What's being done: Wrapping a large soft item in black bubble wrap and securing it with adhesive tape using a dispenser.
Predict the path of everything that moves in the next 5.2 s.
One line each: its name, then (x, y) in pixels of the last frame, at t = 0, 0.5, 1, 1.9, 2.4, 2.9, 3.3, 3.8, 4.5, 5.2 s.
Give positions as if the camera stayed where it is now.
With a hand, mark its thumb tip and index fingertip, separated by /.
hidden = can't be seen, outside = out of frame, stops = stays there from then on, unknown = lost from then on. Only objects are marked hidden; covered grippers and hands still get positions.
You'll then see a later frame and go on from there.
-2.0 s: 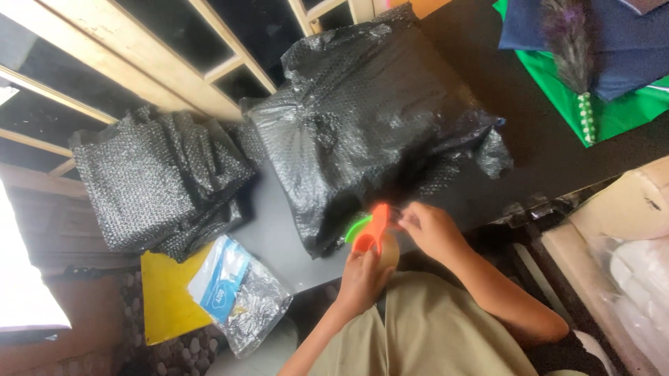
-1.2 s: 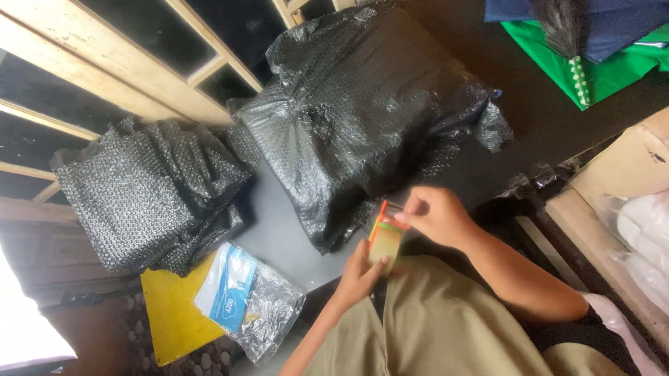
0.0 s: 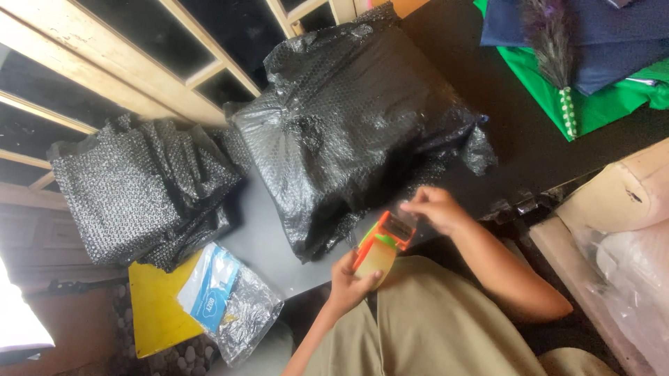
orange and green tape dispenser: (380, 249) (374, 242) (379, 238) (371, 235) (353, 236) (359, 249) (365, 251) (372, 253) (376, 254) (383, 258)
piece of clear tape: hidden (410, 217) (480, 221) (472, 225) stops
left hand: (378, 274)/(373, 259) (383, 271)/(366, 269) (382, 263)/(359, 261) (380, 263)/(363, 258) (374, 260)/(351, 256) (362, 277)/(351, 264) (367, 284)/(359, 245) (366, 286)/(364, 265) (366, 284)/(364, 270) (375, 291)/(363, 283)
right hand: (406, 207)/(419, 206) (419, 224)/(422, 223) (482, 213)/(485, 208) (423, 208)/(426, 191) (379, 225)/(382, 225) (370, 237)/(378, 237) (382, 232)/(389, 234) (422, 203)/(432, 199) (402, 205)/(414, 204) (419, 244)/(429, 250)

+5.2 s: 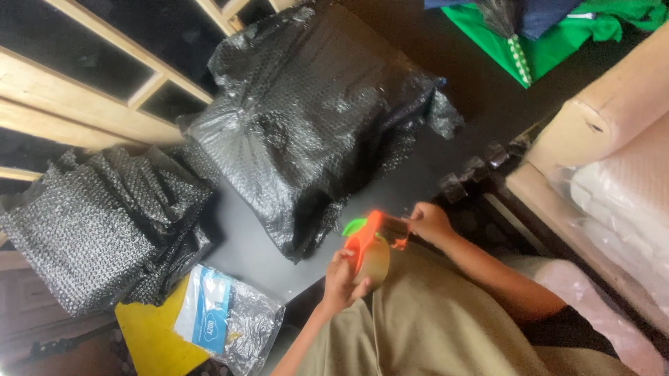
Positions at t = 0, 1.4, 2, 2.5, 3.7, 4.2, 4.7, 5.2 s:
orange and green tape dispenser: (372, 244) (368, 247) (345, 261) (330, 264) (366, 263) (398, 259) (412, 262) (401, 268)
left hand: (372, 278)/(358, 274) (383, 275)/(371, 264) (364, 285)/(341, 256) (340, 294)/(327, 289) (369, 287)/(351, 292) (398, 287)/(382, 281) (422, 283)/(411, 288) (409, 290)/(398, 295)
right hand: (404, 220)/(415, 224) (376, 223)/(382, 218) (351, 247)/(356, 236) (336, 229)/(344, 228) (385, 231)/(388, 233) (411, 210)/(416, 215) (409, 228)/(418, 232) (407, 223)/(406, 218)

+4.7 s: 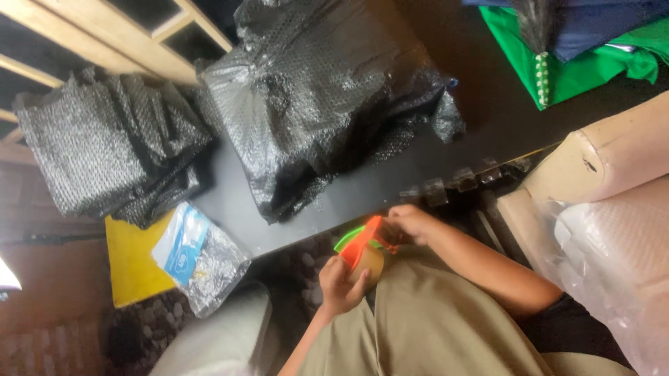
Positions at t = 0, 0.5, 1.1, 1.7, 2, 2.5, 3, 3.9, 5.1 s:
orange and green tape dispenser: (364, 249) (352, 251) (332, 248) (315, 230) (299, 227) (280, 232) (279, 224) (303, 223) (292, 235)
left hand: (366, 270)/(355, 272) (351, 273)/(341, 275) (325, 268)/(325, 277) (318, 254)/(308, 254) (305, 255)/(293, 246) (282, 260)/(275, 250) (275, 254)/(272, 240) (302, 253)/(285, 247) (287, 262)/(267, 259)
right hand: (382, 219)/(389, 225) (384, 215)/(385, 210) (382, 209)/(388, 202) (321, 213)/(318, 194) (305, 207)/(308, 207) (276, 219)/(280, 219) (260, 213)/(267, 214) (312, 170)/(328, 171) (317, 200)/(329, 200)

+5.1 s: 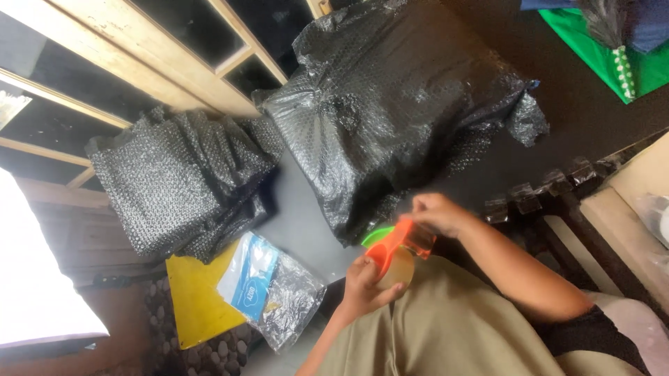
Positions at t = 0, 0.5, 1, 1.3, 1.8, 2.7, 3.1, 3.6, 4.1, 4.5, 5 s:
orange and green tape dispenser: (395, 254) (365, 265) (243, 256) (246, 266) (251, 258) (278, 248) stops
left hand: (401, 282)/(379, 280) (384, 290)/(362, 282) (256, 270)/(246, 276) (253, 273)/(246, 265) (269, 261)/(262, 258) (409, 200)/(394, 181) (394, 185)/(393, 183) (391, 196)/(390, 188) (405, 201)/(390, 196) (398, 198)/(403, 188) (397, 161)/(420, 156)
right hand: (406, 216)/(420, 216) (416, 248)/(417, 243) (425, 229)/(429, 227) (430, 237)/(434, 235) (432, 211)/(429, 203) (442, 175)/(433, 160) (451, 177)/(450, 162) (464, 167)/(479, 179) (446, 146)/(449, 146) (441, 142)/(441, 138) (425, 140)/(426, 135)

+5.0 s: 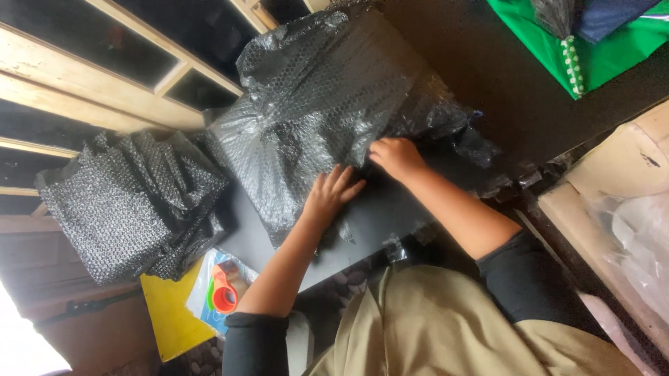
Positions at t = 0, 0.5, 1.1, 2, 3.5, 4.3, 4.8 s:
left hand: (343, 183)/(363, 179) (346, 160)/(372, 154) (347, 163)/(374, 151) (341, 177)/(367, 154) (342, 178)/(362, 157) (288, 248)/(263, 239) (290, 249)/(281, 259)
right hand: (372, 156)/(372, 151) (377, 152)/(370, 141) (550, 172)/(549, 183) (384, 186)/(386, 182) (363, 171)/(368, 162) (387, 195)/(384, 194) (329, 234)/(318, 230)

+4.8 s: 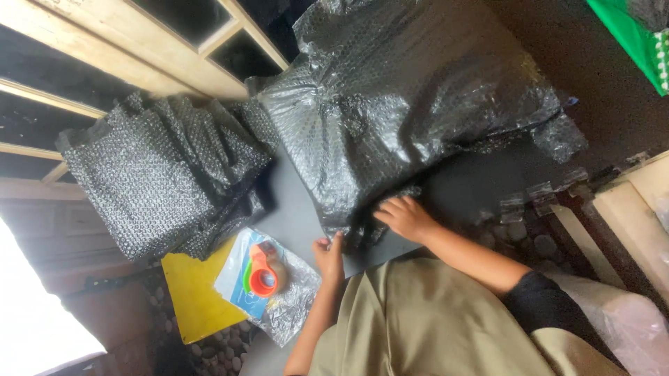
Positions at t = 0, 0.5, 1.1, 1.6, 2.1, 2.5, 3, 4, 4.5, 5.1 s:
left hand: (339, 233)/(327, 242) (362, 248)/(357, 213) (348, 232)/(356, 216) (351, 231)/(358, 220) (344, 214)/(337, 207) (342, 212)/(338, 206) (338, 208)/(336, 202) stops
right hand: (386, 219)/(376, 214) (383, 231)/(381, 224) (400, 214)/(398, 203) (391, 190)/(394, 191) (386, 193)/(392, 185) (407, 198)/(414, 200) (583, 204)/(580, 207) (389, 221)/(389, 220) (347, 201)/(353, 199) (345, 203)/(338, 196)

